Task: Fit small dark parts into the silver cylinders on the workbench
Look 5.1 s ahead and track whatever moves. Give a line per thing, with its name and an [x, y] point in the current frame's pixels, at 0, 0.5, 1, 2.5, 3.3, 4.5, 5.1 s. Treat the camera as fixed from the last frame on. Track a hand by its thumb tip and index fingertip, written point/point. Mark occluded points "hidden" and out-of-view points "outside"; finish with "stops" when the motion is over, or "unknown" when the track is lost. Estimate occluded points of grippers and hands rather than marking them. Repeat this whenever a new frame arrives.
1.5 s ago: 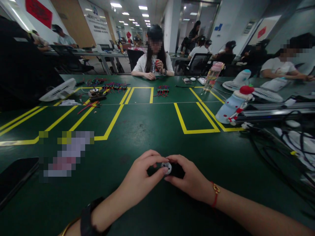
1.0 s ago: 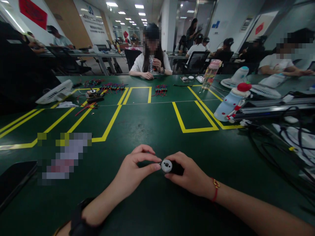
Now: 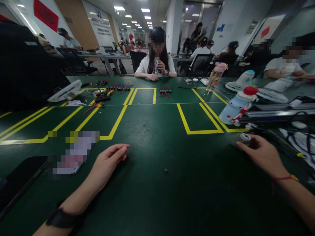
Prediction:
silver cylinder: [243, 140] [243, 142] [243, 142] [186, 159] [169, 171] [230, 139] [240, 144]
left hand: [126, 149]/[129, 147] [127, 150]/[128, 147] [128, 151]/[129, 148] [134, 154]/[135, 152] [168, 169]/[172, 169] [135, 147]/[138, 149] [136, 150]/[139, 151]
right hand: [236, 144]/[242, 140] [173, 180]/[169, 165] [242, 131]/[244, 128] [189, 165]/[188, 148] [168, 183]/[166, 168] [226, 143]/[231, 137] [173, 178]/[169, 166]

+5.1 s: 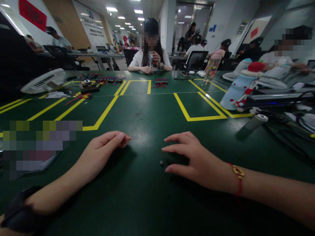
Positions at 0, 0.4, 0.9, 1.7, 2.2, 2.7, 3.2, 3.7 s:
silver cylinder: [254, 123] [254, 123] [254, 123] [253, 123] [169, 155] [170, 154] [177, 150] [246, 117]
small dark ring-shaped part: [161, 163] hidden hidden hidden [171, 150] [170, 154] [169, 157] [166, 159]
left hand: [124, 135]/[129, 138] [125, 136]/[130, 140] [128, 138]/[131, 143] [129, 138]/[132, 145] [129, 139]/[132, 145] [168, 151]/[173, 150] [167, 160]/[170, 157] [124, 137]/[129, 139]
right hand: [173, 166]/[167, 152] [244, 108]/[246, 104] [260, 114]/[267, 115] [255, 120]/[260, 115] [173, 167]/[167, 147] [168, 169]/[164, 150] [178, 158]/[177, 144] [239, 119]/[248, 117]

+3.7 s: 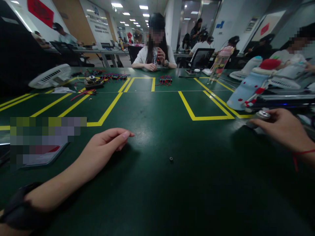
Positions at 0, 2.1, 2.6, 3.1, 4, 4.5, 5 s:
silver cylinder: [258, 119] [255, 122] [255, 122] [255, 122] [185, 152] [180, 153] [185, 150]
small dark ring-shaped part: [171, 159] hidden hidden hidden hidden [178, 148] [174, 156]
left hand: [129, 135]/[133, 137] [132, 140]/[132, 142] [132, 140]/[131, 143] [132, 140]/[132, 142] [135, 139]/[135, 143] [176, 149]/[180, 145] [172, 157]/[175, 156]

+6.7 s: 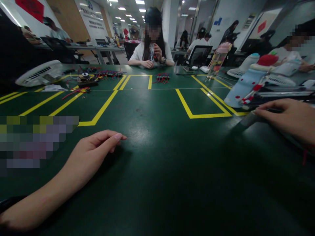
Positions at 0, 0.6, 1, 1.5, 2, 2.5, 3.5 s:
silver cylinder: [249, 119] [249, 119] [249, 119] [249, 119] [239, 114] [175, 155] [184, 150]
left hand: [120, 135]/[122, 140] [122, 136]/[123, 140] [121, 137]/[122, 141] [121, 138]/[122, 142] [123, 137]/[124, 141] [126, 138]/[127, 141] [169, 158]/[174, 155]
right hand: [256, 112]/[260, 111] [260, 113]/[263, 112] [258, 113]/[262, 113] [259, 113]/[263, 112] [237, 119]/[243, 109] [177, 168]/[169, 146] [182, 159]/[181, 144]

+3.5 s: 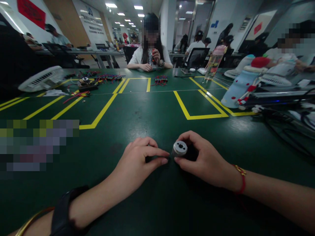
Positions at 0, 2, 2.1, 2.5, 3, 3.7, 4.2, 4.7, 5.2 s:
silver cylinder: [179, 150] [239, 120] [239, 120] [239, 120] [206, 128] [174, 154] [180, 151] [247, 119] [244, 121]
small dark ring-shaped part: [169, 157] hidden hidden hidden hidden hidden [170, 157] [167, 157] [201, 139]
left hand: [166, 159]/[171, 155] [124, 141]/[126, 144] [125, 142]/[126, 144] [125, 142]/[127, 144] [126, 141]/[128, 144] [173, 150]/[178, 150] [168, 159]/[169, 152] [119, 138]/[121, 141] [121, 140]/[123, 145]

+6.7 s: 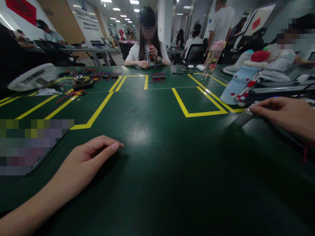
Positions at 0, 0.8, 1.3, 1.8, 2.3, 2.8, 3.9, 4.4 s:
silver cylinder: [244, 117] [244, 118] [172, 154] [173, 152] [176, 149] [238, 113] [243, 116] [243, 116]
left hand: [121, 144]/[121, 148] [122, 146]/[121, 148] [122, 146]/[123, 149] [171, 148]/[176, 146] [167, 161]/[171, 160] [118, 141]/[121, 138] [123, 143]/[124, 138] [123, 143]/[123, 139]
right hand: [250, 109]/[257, 111] [247, 114]/[252, 106] [180, 162]/[176, 148] [172, 168]/[167, 147] [177, 160]/[175, 144] [232, 117]/[238, 106] [252, 108]/[256, 108] [251, 109]/[254, 109]

